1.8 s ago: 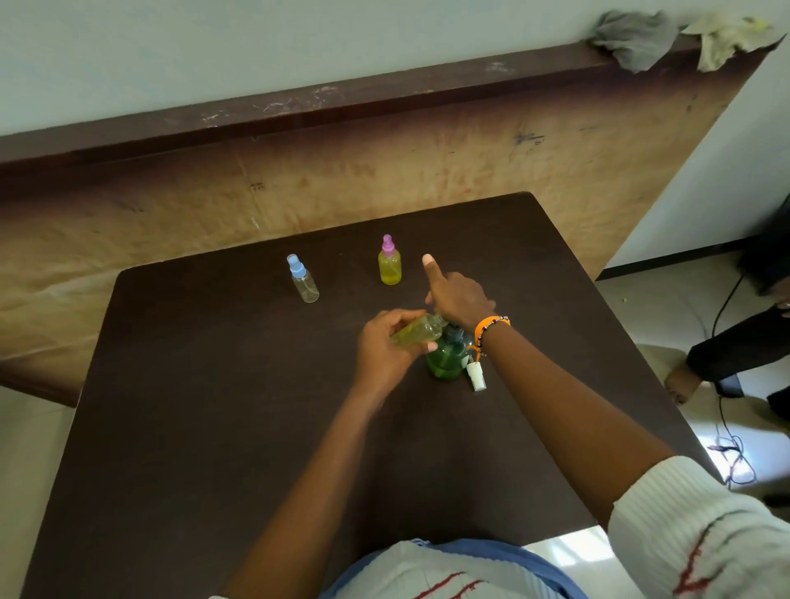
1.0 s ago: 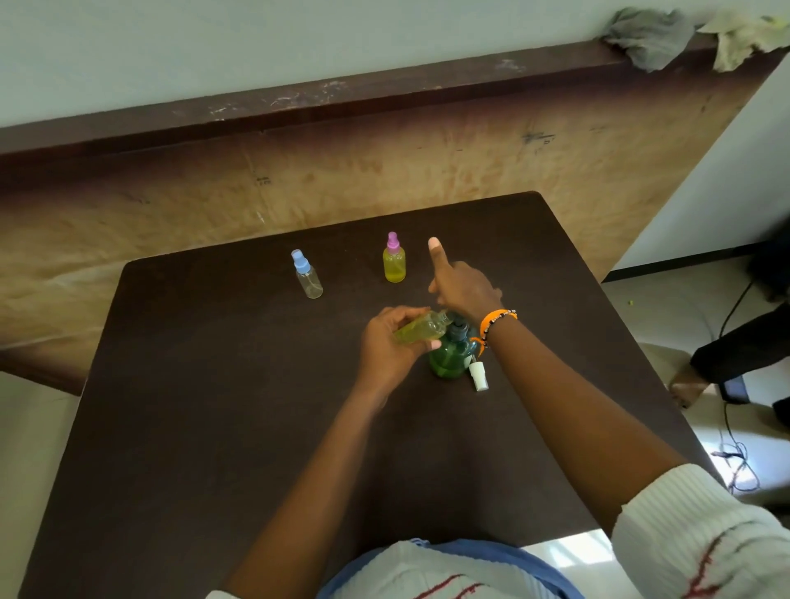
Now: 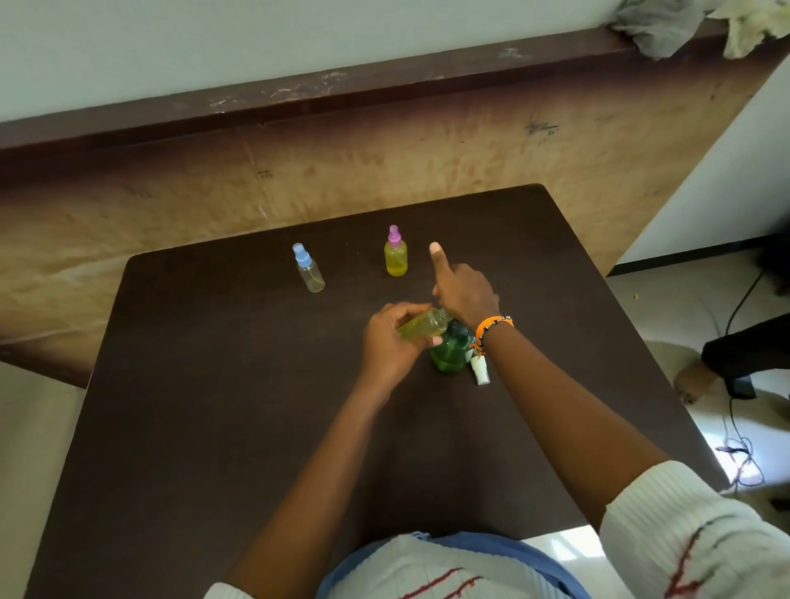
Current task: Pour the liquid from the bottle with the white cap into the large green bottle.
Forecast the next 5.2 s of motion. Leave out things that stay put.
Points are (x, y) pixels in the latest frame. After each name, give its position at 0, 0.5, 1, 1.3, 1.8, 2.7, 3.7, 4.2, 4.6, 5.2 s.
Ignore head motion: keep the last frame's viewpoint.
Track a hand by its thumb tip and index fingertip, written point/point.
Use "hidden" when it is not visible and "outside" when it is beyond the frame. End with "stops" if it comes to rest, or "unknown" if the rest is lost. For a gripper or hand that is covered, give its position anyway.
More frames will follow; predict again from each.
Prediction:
right hand: (430, 240)/(430, 295) (438, 236)/(434, 291) (434, 234)/(431, 290) (432, 236)/(426, 295) (434, 241)/(431, 296) (433, 240)/(427, 304) (435, 250)/(437, 296) (433, 253)/(440, 297) stops

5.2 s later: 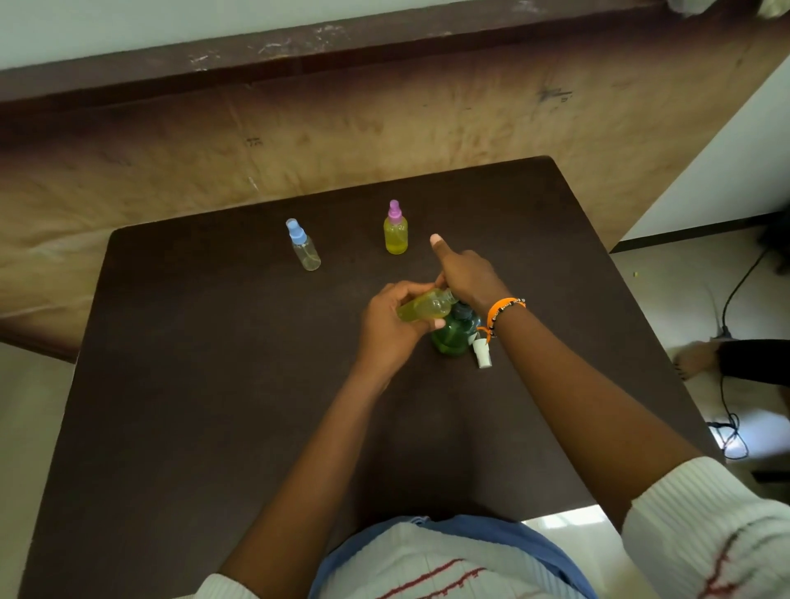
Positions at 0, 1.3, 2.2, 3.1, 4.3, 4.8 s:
right hand: (432, 235)/(436, 276) (435, 230)/(429, 290) (426, 234)/(429, 281) (439, 228)/(431, 282) (431, 228)/(437, 270) (431, 226)/(436, 272)

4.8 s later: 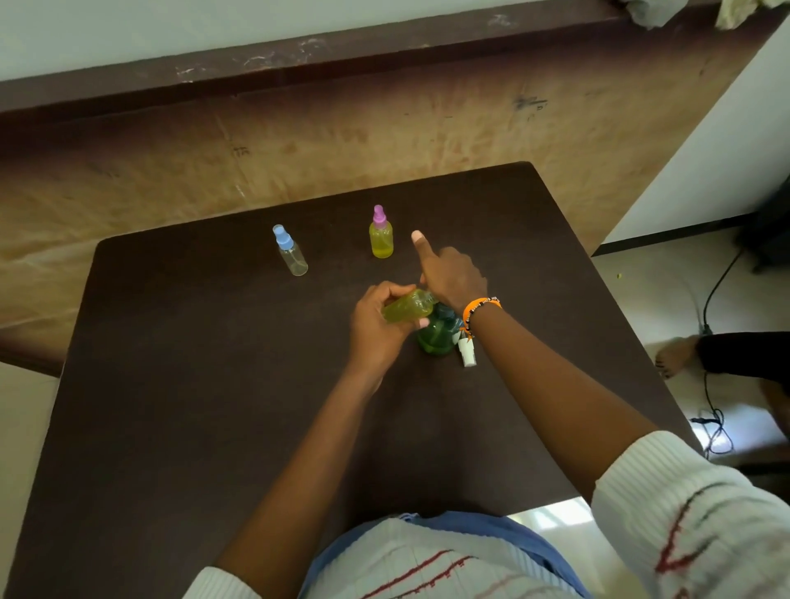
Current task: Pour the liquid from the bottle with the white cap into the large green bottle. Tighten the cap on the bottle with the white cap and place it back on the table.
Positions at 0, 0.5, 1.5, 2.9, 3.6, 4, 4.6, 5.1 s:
white spray cap with tube: (467, 352) (467, 352) (467, 352) (467, 352) (467, 352) (467, 352) (466, 344) (490, 309)
left hand: (431, 323)/(420, 290) (434, 321)/(421, 289) (434, 320)/(421, 289) (431, 322)/(419, 293) (432, 322)/(417, 294) (431, 323)/(417, 293) (418, 318)/(406, 290) (410, 309)/(398, 283)
right hand: (415, 229)/(422, 275) (415, 233)/(414, 280) (421, 230)/(413, 287) (418, 230)/(414, 287) (419, 230)/(412, 289) (454, 225)/(417, 269) (462, 353)/(467, 338) (486, 309)/(485, 296)

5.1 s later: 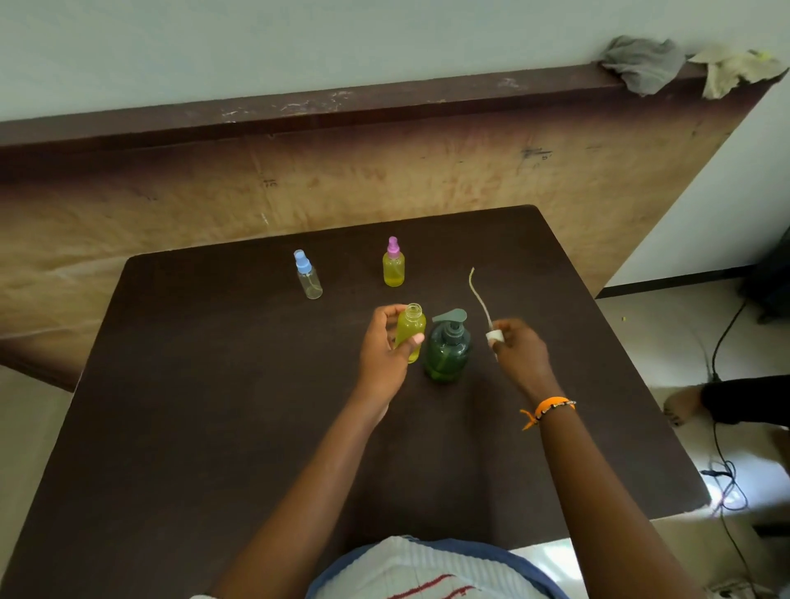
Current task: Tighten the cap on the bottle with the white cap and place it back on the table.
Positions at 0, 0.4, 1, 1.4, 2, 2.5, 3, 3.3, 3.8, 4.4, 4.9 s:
small clear bottle of yellow liquid: (410, 331) (402, 330) (402, 334) (421, 335) (430, 342) (425, 336) (429, 331) (423, 328) (427, 329) (421, 328) (412, 324)
white spray cap with tube: (496, 338) (505, 276) (480, 281) (444, 299) (446, 306) (449, 298) (440, 282) (426, 278) (432, 271) (425, 267) (418, 260)
left hand: (421, 334)/(411, 309) (413, 332)/(401, 307) (412, 336)/(401, 312) (432, 341)/(424, 313) (442, 337)/(441, 310) (438, 334)/(443, 302) (437, 322)/(437, 291) (426, 315)/(429, 288) (430, 312)/(438, 288) (421, 306)/(433, 289) (414, 299)/(440, 301)
right hand: (492, 340)/(492, 327) (492, 284)/(482, 256) (488, 286)/(460, 264) (442, 310)/(432, 279) (447, 316)/(436, 298) (438, 311)/(438, 301) (407, 278)/(452, 296) (427, 279)/(413, 248) (406, 292)/(431, 270) (416, 283)/(412, 258) (406, 264)/(396, 258)

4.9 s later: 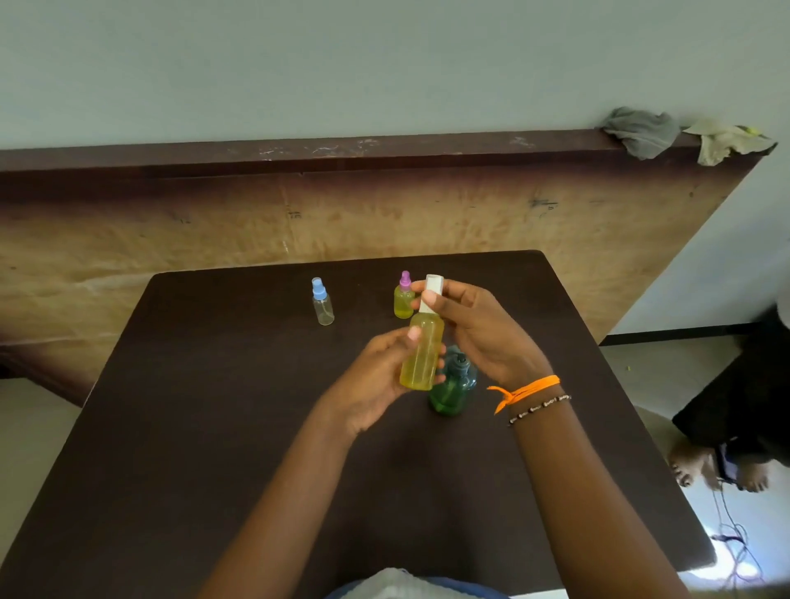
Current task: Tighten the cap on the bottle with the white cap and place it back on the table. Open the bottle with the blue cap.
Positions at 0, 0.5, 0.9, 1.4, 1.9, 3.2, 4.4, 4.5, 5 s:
small clear bottle of yellow liquid: (421, 352) (424, 356) (407, 351) (360, 317) (366, 303) stops
white spray cap with tube: (431, 293) (429, 298) (411, 301) (369, 293) (370, 285) stops
small empty clear bottle: (323, 310) (323, 310) (323, 310) (323, 310) (323, 310) (321, 312) (418, 330) (419, 330) (409, 320)
blue spray cap with tube: (318, 289) (318, 289) (318, 289) (318, 289) (318, 289) (317, 300) (430, 276) (435, 279) (417, 264)
left hand: (425, 328)/(448, 332) (427, 339)/(443, 331) (415, 341)/(416, 325) (351, 344)/(346, 324) (337, 352)/(345, 339) (304, 367)/(310, 351) (424, 338)/(419, 304) (429, 339)/(420, 300) (415, 326)/(407, 298)
right hand: (419, 295)/(409, 289) (418, 310)/(406, 300) (402, 314)/(398, 303) (368, 299)/(367, 294) (373, 279)/(369, 285) (320, 319)/(324, 304) (424, 290)/(408, 280) (422, 295)/(421, 268) (404, 286)/(417, 253)

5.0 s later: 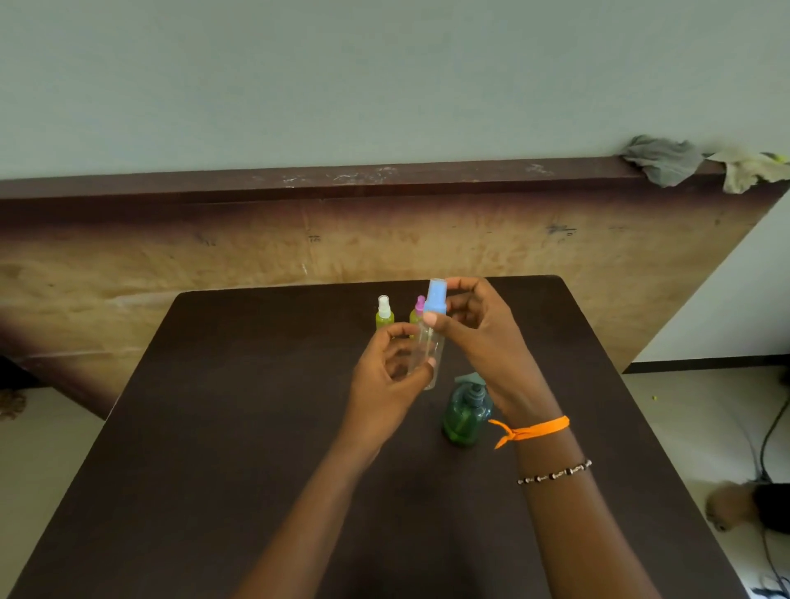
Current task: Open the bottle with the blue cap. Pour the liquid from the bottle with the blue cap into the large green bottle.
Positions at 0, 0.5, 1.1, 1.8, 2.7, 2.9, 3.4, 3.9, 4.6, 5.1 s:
small empty clear bottle: (427, 352) (416, 346) (424, 361) (425, 392) (433, 398) (436, 394) stops
blue spray cap with tube: (436, 298) (428, 291) (526, 255) (495, 426) stops
left hand: (433, 357)/(425, 329) (426, 350)/(415, 325) (423, 366)/(433, 341) (432, 401)/(425, 376) (439, 418)/(438, 386) (441, 414)/(441, 381) (444, 411)/(446, 377) stops
right hand: (422, 317)/(436, 284) (428, 303)/(432, 272) (520, 271)/(533, 244) (494, 428)/(495, 438) (467, 334)/(453, 361) (464, 330)/(450, 361) (468, 330)/(455, 363) stops

